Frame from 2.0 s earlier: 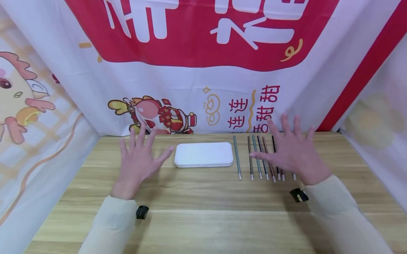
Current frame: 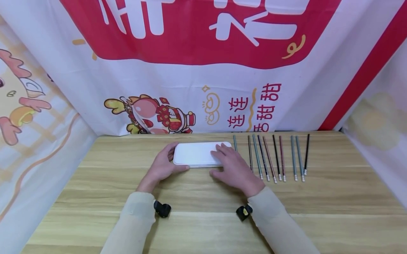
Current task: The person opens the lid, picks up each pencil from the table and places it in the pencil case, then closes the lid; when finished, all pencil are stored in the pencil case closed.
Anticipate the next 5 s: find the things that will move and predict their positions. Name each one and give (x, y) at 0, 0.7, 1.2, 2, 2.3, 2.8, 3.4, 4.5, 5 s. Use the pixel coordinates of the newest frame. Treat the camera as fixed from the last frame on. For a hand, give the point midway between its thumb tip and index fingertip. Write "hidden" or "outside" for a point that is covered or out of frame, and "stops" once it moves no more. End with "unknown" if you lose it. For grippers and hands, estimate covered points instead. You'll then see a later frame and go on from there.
right hand: (208, 161) (207, 161) (202, 160) (202, 159) (197, 156) (196, 157) unknown

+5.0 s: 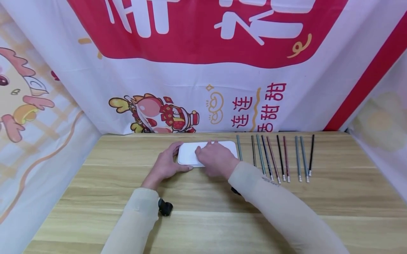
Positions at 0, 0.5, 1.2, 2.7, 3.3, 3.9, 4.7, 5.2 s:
white pencil case: (207, 155) (207, 154) (206, 153) (207, 149) (207, 149) (207, 146) stops
right hand: (199, 157) (201, 161) (216, 154) (224, 132) (223, 133) (225, 124) (232, 128) (268, 141)

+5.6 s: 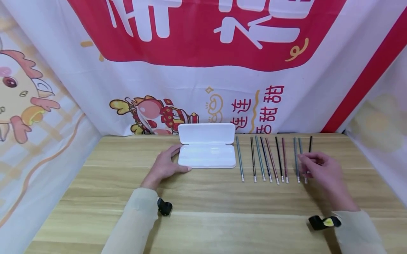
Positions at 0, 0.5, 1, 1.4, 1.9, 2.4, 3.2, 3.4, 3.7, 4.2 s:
black pencil: (310, 148) (310, 148) (310, 148) (310, 148) (308, 156) (308, 156) (311, 157) (311, 158) (309, 157) (312, 154)
right hand: (296, 155) (306, 165) (306, 167) (306, 168) (306, 168) (305, 169) (309, 172) (308, 172) (310, 172) (316, 166)

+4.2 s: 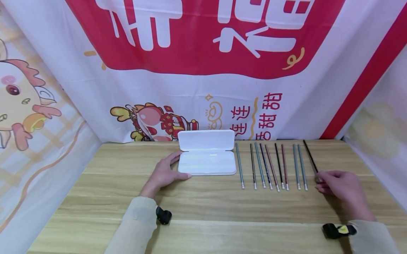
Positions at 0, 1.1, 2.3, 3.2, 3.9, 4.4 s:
black pencil: (312, 160) (291, 141) (260, 159) (228, 159) (211, 160) (208, 163)
right hand: (316, 173) (300, 163) (278, 172) (250, 161) (231, 158) (227, 159)

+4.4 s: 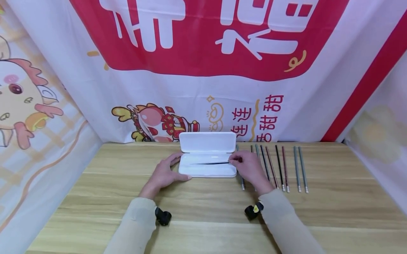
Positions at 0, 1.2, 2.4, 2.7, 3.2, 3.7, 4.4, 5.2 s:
right hand: (227, 160) (222, 162) (222, 162) (222, 163) (223, 161) (227, 159) (262, 167) (303, 182)

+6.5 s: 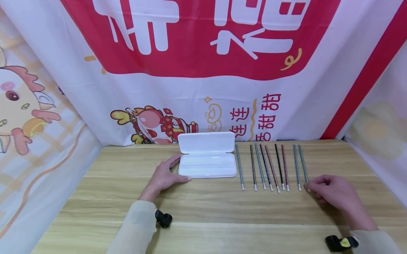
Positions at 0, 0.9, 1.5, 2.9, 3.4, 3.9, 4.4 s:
teal pencil: (304, 167) (305, 168) (307, 168) (309, 154) (301, 150) (280, 146) (258, 146)
right hand: (305, 185) (305, 186) (309, 183) (315, 175) (308, 173) (292, 167) (273, 161)

